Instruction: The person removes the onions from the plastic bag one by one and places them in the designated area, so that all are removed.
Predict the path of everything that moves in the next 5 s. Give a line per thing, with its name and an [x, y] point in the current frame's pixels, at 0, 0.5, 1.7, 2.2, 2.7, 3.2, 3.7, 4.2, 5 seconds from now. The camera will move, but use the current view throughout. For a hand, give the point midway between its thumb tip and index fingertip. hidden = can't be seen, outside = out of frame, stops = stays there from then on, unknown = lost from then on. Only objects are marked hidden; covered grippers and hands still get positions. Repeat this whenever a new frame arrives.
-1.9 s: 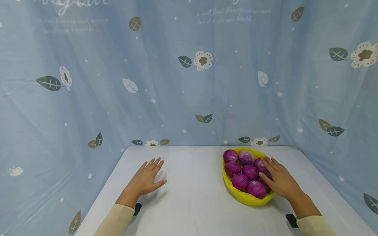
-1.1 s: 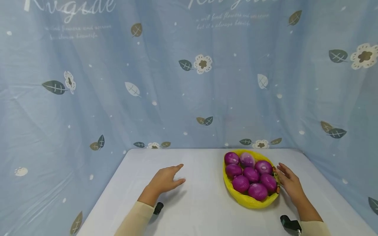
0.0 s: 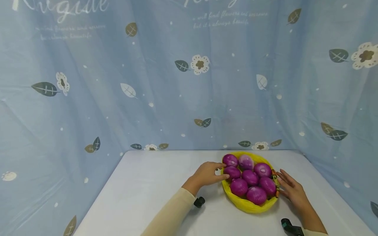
purple onion: [232, 173] [233, 173] [226, 169] [215, 167] [203, 169] stops
left hand: [227, 173] [234, 171] [227, 170] [215, 167] [204, 168] [201, 168] [200, 170] [199, 161] [219, 169]

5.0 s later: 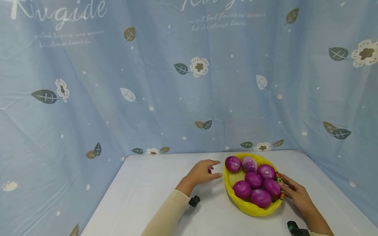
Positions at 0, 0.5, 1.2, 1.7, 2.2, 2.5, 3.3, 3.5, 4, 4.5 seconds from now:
purple onion: [242, 189] [242, 189] [242, 189] [242, 189] [242, 186] [239, 183] [230, 179] [226, 181] [222, 181] [213, 181]
left hand: [222, 171] [232, 177] [242, 185] [243, 188] [243, 188] [240, 184] [228, 177] [225, 178] [221, 180] [213, 181]

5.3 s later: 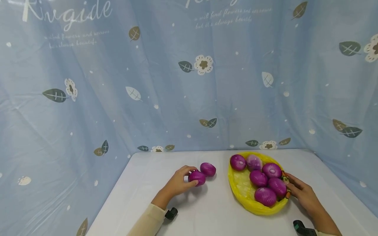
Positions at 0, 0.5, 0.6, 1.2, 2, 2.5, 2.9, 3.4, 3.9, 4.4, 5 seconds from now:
purple onion: [197, 178] [186, 175] [185, 174] stops
left hand: [197, 177] [186, 174] [184, 174] [184, 170] [185, 171] [186, 171] [186, 171] [186, 166] [192, 162] [203, 159] [217, 161]

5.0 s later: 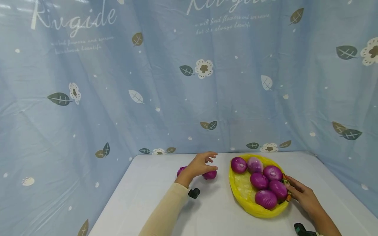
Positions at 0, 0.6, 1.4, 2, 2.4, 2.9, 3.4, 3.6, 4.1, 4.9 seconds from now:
left hand: [217, 163] [232, 165] [239, 165] [240, 164] [242, 164] [243, 167] [243, 166] [243, 165] [243, 162] [236, 169]

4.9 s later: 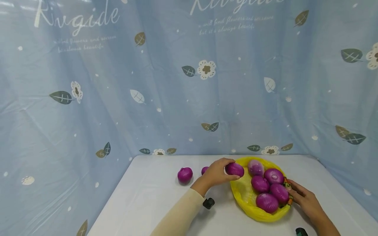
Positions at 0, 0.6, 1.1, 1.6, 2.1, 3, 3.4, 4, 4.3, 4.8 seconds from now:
purple onion: [234, 170] [220, 172] [208, 171] [191, 168] [182, 168] [164, 170] [159, 172] stops
left hand: [237, 171] [223, 172] [209, 171] [192, 167] [182, 167] [163, 169] [159, 172] stops

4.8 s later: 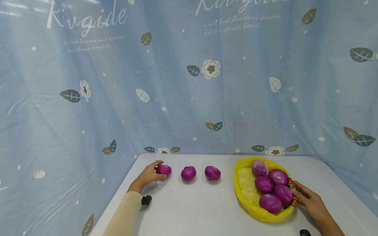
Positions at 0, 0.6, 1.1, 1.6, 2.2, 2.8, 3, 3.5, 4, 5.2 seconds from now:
left hand: [163, 171] [165, 170] [164, 169] [171, 165] [189, 165] [208, 169] [217, 172] [232, 182] [247, 190] [268, 206]

